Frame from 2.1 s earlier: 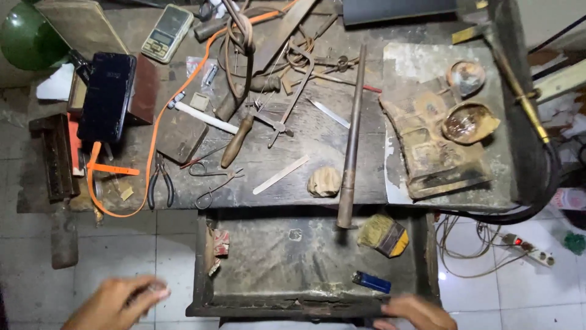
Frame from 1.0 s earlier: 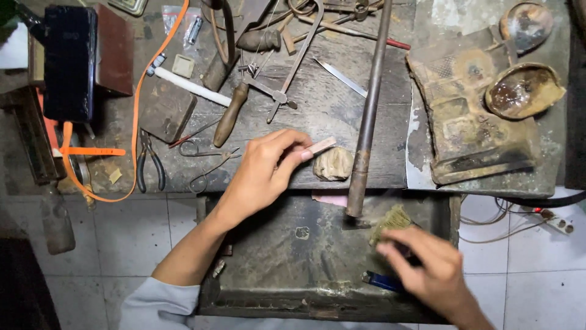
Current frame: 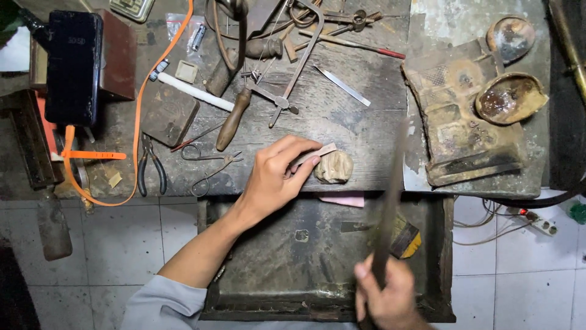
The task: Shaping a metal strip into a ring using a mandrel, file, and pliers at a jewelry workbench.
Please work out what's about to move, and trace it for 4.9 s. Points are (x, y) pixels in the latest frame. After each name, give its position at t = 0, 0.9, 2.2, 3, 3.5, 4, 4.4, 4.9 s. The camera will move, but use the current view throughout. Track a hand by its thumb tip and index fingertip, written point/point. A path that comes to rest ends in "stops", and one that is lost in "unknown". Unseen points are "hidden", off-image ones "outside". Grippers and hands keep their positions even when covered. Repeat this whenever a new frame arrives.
flat metal strip: (316, 154) (297, 153) (337, 182) (380, 187) (410, 191) (389, 246) (383, 257) (379, 268)
tapered steel ring mandrel: (386, 225) (311, 237) stops
large flat file: (247, 32) (247, 32) (261, 17) (342, 17) (402, 109) (374, 176) (367, 190) (369, 199)
jeweler's saw with wooden handle: (272, 92) (272, 92) (272, 92) (269, 93) (265, 115) (184, 179) (152, 168) (191, 80)
left hand: (318, 159)/(320, 144) (294, 152)/(299, 151) (239, 70)/(225, 86) (248, 120)/(227, 100) (230, 133)/(225, 111) (137, 205)/(136, 183) (115, 197)/(117, 173) (162, 108)/(157, 96)
right hand: (355, 268)/(361, 283) (307, 262)/(297, 261) (333, 196)/(330, 186) (324, 62)/(323, 78) (388, 203)/(385, 208) (373, 254)/(373, 257) (366, 262)/(365, 266) (361, 272)/(362, 276)

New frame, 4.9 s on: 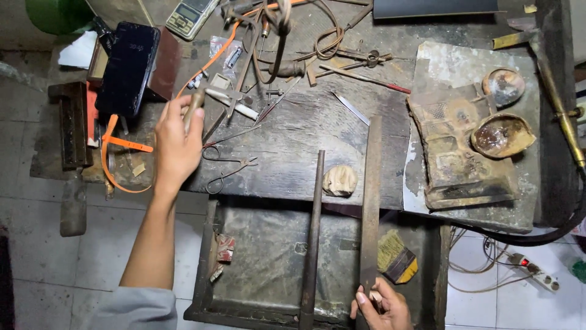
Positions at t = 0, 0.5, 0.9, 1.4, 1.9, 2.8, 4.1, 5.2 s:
flat metal strip: (375, 296) (371, 291) (373, 291) (363, 217) (375, 229) (450, 136) (316, 208) (312, 210)
large flat file: (371, 220) (366, 219) (367, 222) (363, 211) (371, 204) (423, 111) (444, 148) (444, 148)
left hand: (198, 110)/(194, 101) (197, 105)/(193, 92) (224, 125)/(215, 111) (323, 217)/(311, 221) (324, 225)/(325, 220) (321, 232)/(324, 230) (308, 204)/(316, 217) (304, 205)/(310, 221)
right hand: (358, 291)/(358, 296) (352, 291)/(357, 297) (351, 297)/(355, 296) (369, 227)/(366, 211) (366, 232)/(385, 207) (427, 154)/(463, 128) (321, 211)/(321, 210) (317, 210)/(318, 211)

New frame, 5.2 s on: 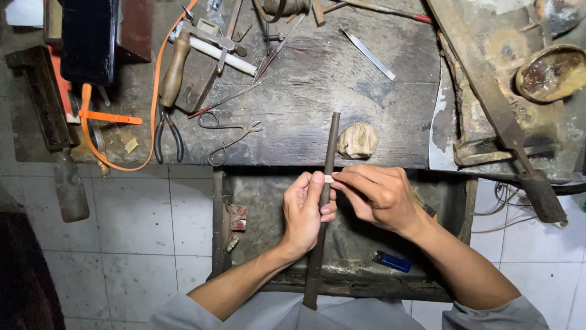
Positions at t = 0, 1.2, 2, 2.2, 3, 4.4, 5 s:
flat metal strip: (329, 179) (329, 180) (332, 183) (330, 183) (348, 193) (299, 176) (305, 172)
left hand: (318, 172)/(326, 189) (319, 172)/(329, 186) (318, 171)/(325, 185) (319, 172)/(326, 187) (324, 191)/(325, 187) (322, 180)/(333, 193) (325, 175)/(337, 188)
right hand: (335, 180)/(336, 181) (340, 182)/(338, 185) (340, 183)/(345, 178) (336, 179)/(342, 177) (349, 195)/(351, 180) (329, 176)/(308, 176) (331, 175)/(313, 179)

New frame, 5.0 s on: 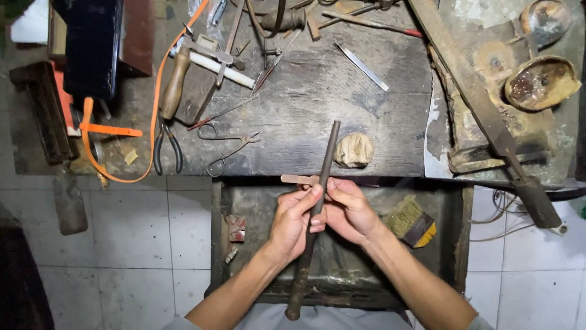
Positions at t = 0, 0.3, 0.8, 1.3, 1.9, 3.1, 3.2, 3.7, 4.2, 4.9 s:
flat metal strip: (301, 180) (306, 182) (305, 187) (310, 185) (308, 183) (335, 197) (328, 194) (322, 191) (303, 171) (307, 136)
tapered steel ring mandrel: (314, 220) (315, 220) (315, 220) (317, 220) (316, 218) (317, 219) (316, 218) (314, 222) (308, 215) (321, 183)
small dark-handled hammer: (346, 16) (346, 16) (346, 16) (346, 16) (346, 16) (346, 16) (346, 16) (346, 16) (329, 26) (382, 180)
left hand: (320, 183)/(332, 195) (321, 185)/(332, 193) (318, 194)/(326, 185) (321, 191)/(331, 195) (322, 188)/(333, 191) (322, 194)/(328, 186) (321, 198)/(323, 195) (321, 194)/(317, 201) (317, 182)/(325, 186) (328, 149)/(341, 152)
right hand: (327, 182)/(309, 187) (330, 175)/(322, 194) (329, 185)/(309, 186) (327, 182)/(310, 192) (328, 176)/(305, 182) (335, 189)/(347, 212) (316, 206)/(336, 200) (398, 49)/(389, 27) (366, 9)/(367, 14) (391, 193)/(390, 180)

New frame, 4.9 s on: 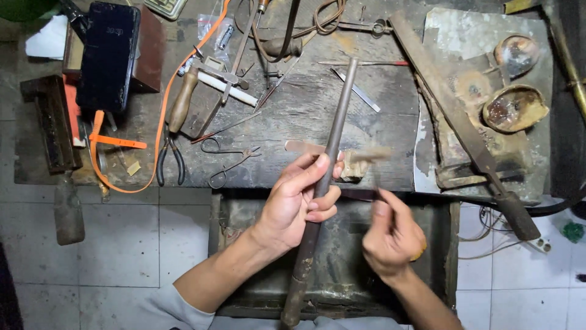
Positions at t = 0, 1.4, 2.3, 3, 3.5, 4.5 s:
small dark-handled hammer: (377, 188) (384, 187) (375, 203) (367, 196) (393, 161) (373, 193)
left hand: (327, 160)/(338, 164) (323, 162)/(340, 162) (330, 167)/(347, 168) (331, 168)/(330, 181) (328, 165)/(341, 167) (325, 164)/(334, 169)
right hand: (384, 204)/(383, 192) (382, 208)/(374, 201) (383, 212)/(370, 204) (377, 210)/(373, 201) (401, 177)/(400, 169) (378, 205)/(377, 196)

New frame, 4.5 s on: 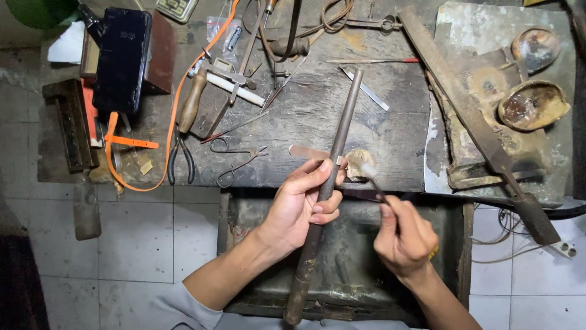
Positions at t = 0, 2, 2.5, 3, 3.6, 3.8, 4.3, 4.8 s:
flat metal strip: (312, 154) (329, 167) (330, 167) (333, 173) (335, 177) (337, 178) (329, 171) (332, 174)
tapered steel ring mandrel: (324, 197) (331, 199) (332, 198) (334, 205) (334, 208) (336, 209) (331, 203) (333, 208)
small dark-handled hammer: (381, 195) (396, 153) stops
left hand: (331, 165)/(341, 170) (339, 172)/(349, 175) (339, 172)/(343, 179) (342, 178)/(346, 185) (343, 182)/(345, 190) (344, 184)/(345, 192) (338, 177)/(345, 182) (343, 181)/(352, 183)

